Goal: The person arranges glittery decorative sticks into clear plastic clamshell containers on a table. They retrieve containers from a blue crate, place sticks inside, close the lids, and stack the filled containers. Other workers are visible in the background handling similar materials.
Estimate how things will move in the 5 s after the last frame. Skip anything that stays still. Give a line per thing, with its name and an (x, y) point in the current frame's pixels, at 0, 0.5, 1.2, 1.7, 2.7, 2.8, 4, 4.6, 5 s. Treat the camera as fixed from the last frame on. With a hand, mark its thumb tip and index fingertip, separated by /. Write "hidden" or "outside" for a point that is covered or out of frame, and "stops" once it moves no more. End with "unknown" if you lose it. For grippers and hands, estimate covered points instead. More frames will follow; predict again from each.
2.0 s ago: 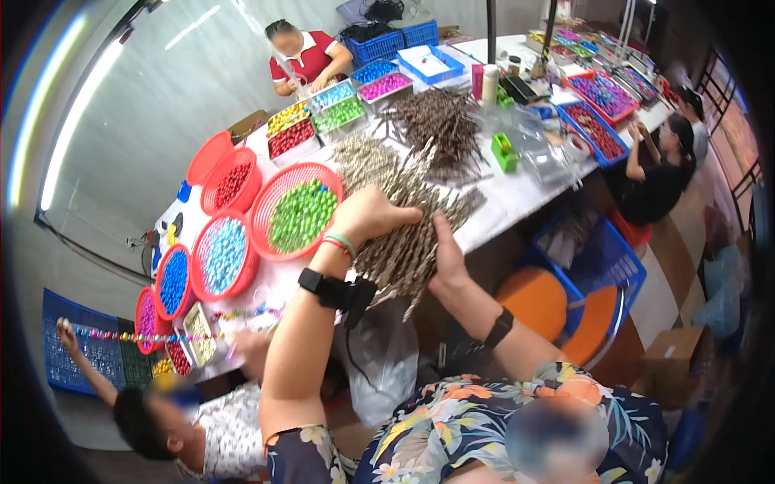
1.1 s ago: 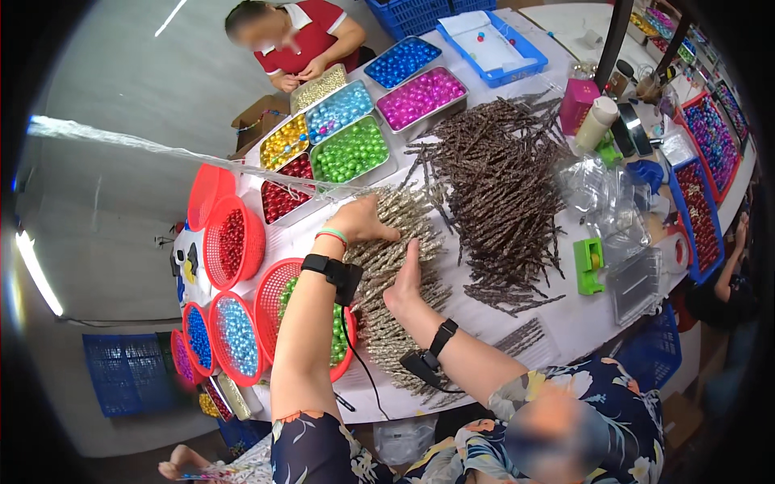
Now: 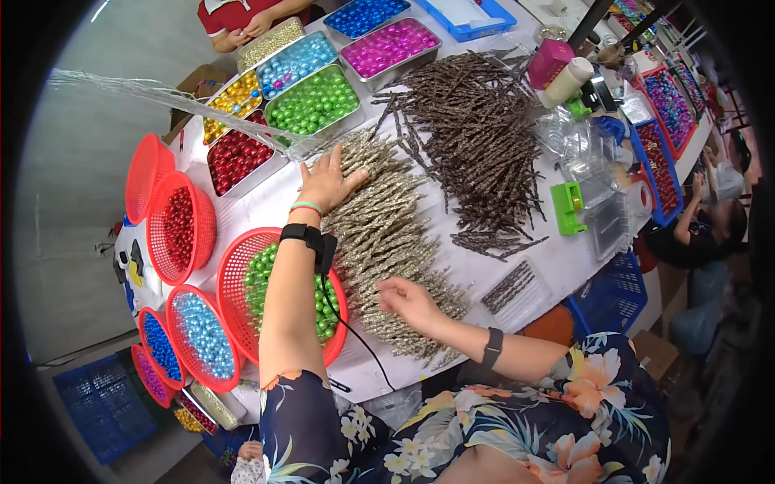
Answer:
pile of brown glitter sticks: (472, 139) (472, 139) (472, 139) (470, 145) (471, 171) stops
handful of brown glitter sticks: hidden hidden hidden hidden (510, 70) (510, 70) (510, 70) (510, 70) (496, 77)
left hand: (365, 174)/(335, 145) (401, 237)/(362, 183) (499, 279)/(482, 244) (505, 247)/(466, 227) (509, 261)/(484, 241) (509, 262)/(483, 242) (489, 269)/(462, 248) (485, 290)/(453, 275) (488, 290)/(458, 275)
right hand: (381, 291)/(378, 288) (435, 264)/(419, 265) (477, 238)/(468, 232) (452, 84)/(454, 73) (435, 114)/(433, 98) (436, 114)/(433, 98) (605, 164)/(603, 156) (509, 60)/(501, 52) (503, 73)/(495, 64)

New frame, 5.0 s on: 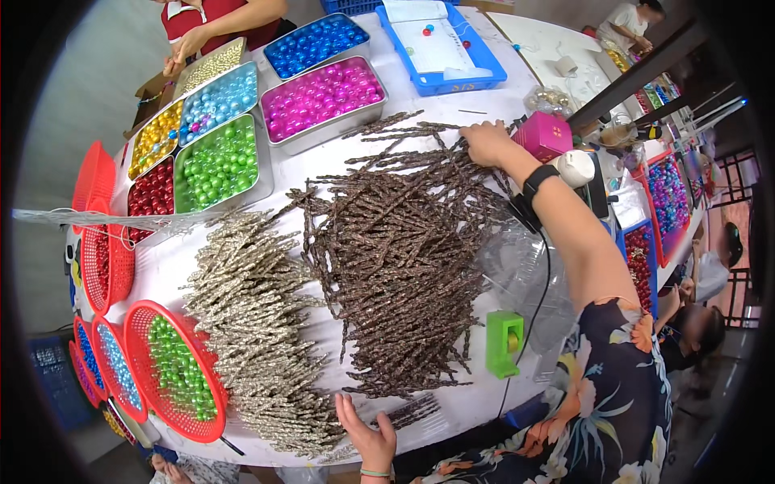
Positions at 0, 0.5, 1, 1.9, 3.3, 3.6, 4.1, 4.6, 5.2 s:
pile of brown glitter sticks: (397, 272) (397, 272) (397, 272) (397, 272) (398, 282) (393, 276) (399, 301) (405, 300) (405, 300)
handful of brown glitter sticks: (451, 163) (448, 147) (440, 158) (428, 265) (439, 250) hidden hidden hidden hidden
left hand: (380, 415)/(345, 398) (381, 414)/(346, 396) (385, 411)/(351, 393) (385, 412)/(354, 391) (427, 440)/(405, 407) (440, 437)/(417, 406) (440, 436)/(423, 407) stops
right hand: (473, 148)/(466, 134) (460, 177)/(448, 116) (466, 154)/(457, 143) (506, 214)/(493, 193) (388, 202)/(399, 159) (339, 203)/(348, 166) (354, 241)/(361, 205) (423, 170)/(436, 161) (424, 160)/(421, 156)

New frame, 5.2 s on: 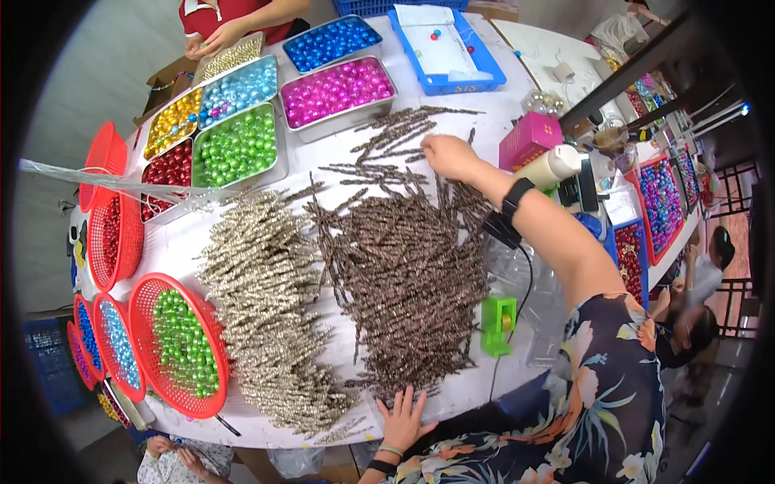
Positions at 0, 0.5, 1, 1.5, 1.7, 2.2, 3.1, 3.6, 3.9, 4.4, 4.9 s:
orange chair: hidden hidden hidden (512, 428) (512, 428) (466, 435) (485, 419) hidden hidden hidden hidden
left hand: (437, 423)/(422, 395) (439, 423)/(426, 395) (433, 421)/(419, 391) (416, 420)/(408, 388) (398, 424)/(397, 413) (313, 449)/(315, 450) (349, 449)/(348, 448) (368, 429)/(365, 425) (360, 443)/(355, 440) (362, 455)/(344, 444) (367, 456)/(352, 446)
right hand: (427, 155)/(425, 152) (414, 163)/(398, 146) (452, 152)/(443, 147) (665, 324)/(657, 319) (569, 403)/(563, 404) (459, 448)/(441, 451) (513, 429)/(514, 421) (487, 384)/(487, 383) (498, 413)/(497, 419) (487, 406)/(484, 408) (499, 396)/(498, 399)

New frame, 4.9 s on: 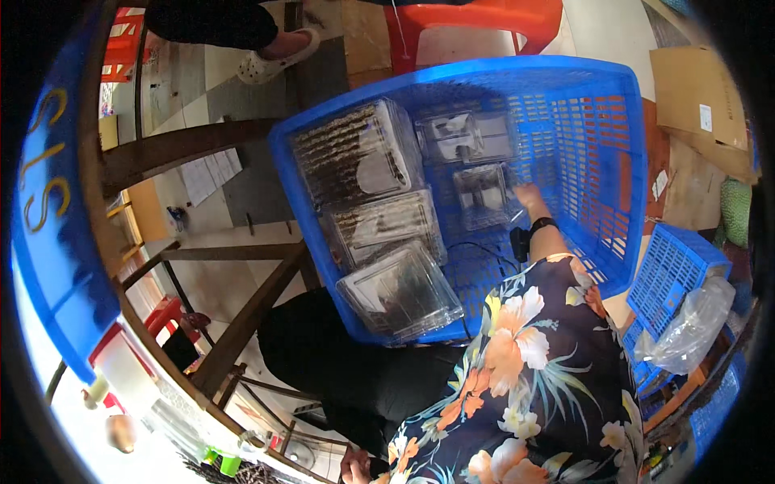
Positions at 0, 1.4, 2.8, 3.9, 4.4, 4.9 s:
stack of clear plastic containers: (484, 194) (459, 214) (516, 195) (394, 246) (404, 230) (376, 170)
left hand: (356, 454)/(353, 448) (364, 474)/(369, 471) (388, 453)/(386, 449) (396, 269)/(332, 230) (396, 244)/(353, 214) (370, 226)/(335, 215)
right hand: (509, 183)/(517, 181) (468, 211)/(472, 203) (542, 198)/(533, 199) (428, 240)/(416, 202) (418, 229)/(403, 173) (394, 166)/(395, 144)

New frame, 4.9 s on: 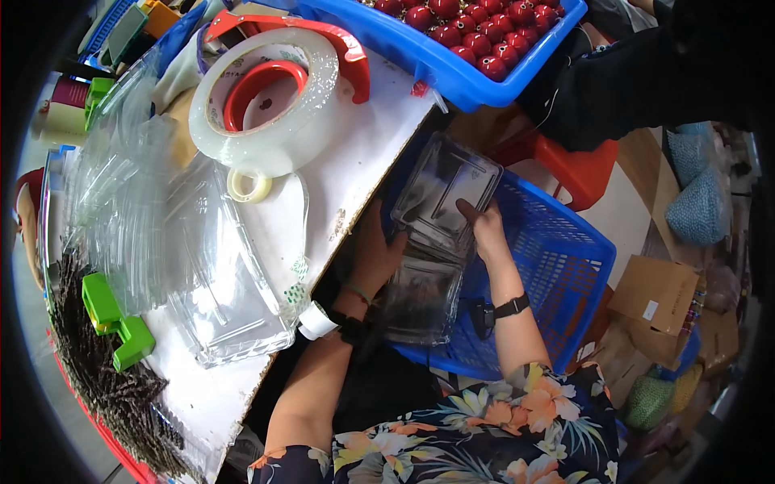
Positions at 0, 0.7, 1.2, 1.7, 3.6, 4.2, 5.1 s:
left hand: (402, 232)/(378, 199) (355, 293)/(346, 266) (314, 344)/(296, 321) (258, 412)/(245, 410) (367, 408)/(375, 398) (339, 426)/(347, 414) (417, 413)/(421, 405)
right hand: (461, 201)/(470, 187) (474, 215)/(505, 192) (429, 273)/(427, 266) (310, 338)/(305, 321) (378, 357)/(387, 355) (346, 378)/(357, 364) (329, 362)/(327, 349)

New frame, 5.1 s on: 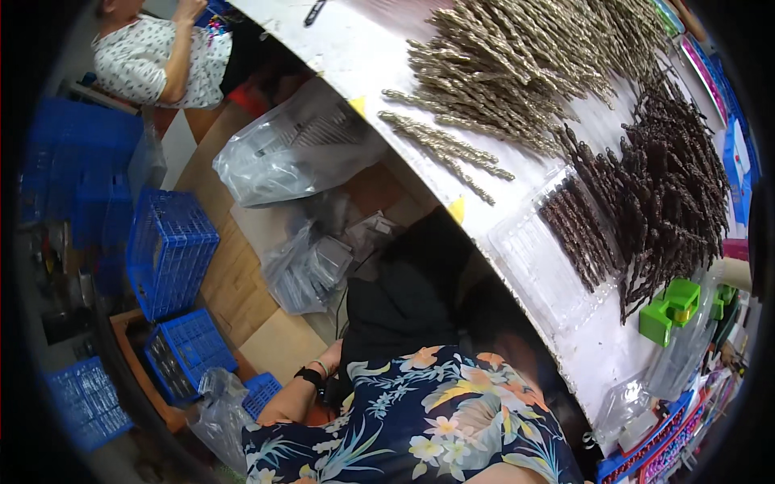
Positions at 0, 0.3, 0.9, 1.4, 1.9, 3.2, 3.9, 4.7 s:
left hand: (357, 348)/(363, 350) (352, 360)/(358, 363) (360, 285)/(359, 289) (403, 219)/(398, 225) (357, 268)/(352, 271) (387, 249)/(380, 236) stops
right hand: (497, 349)/(501, 342) (507, 352)/(509, 345) (512, 333)/(514, 326) (516, 347)/(517, 342) (516, 364)/(521, 355) (387, 247)/(395, 242) (394, 264)/(397, 255) (391, 242)/(398, 239)

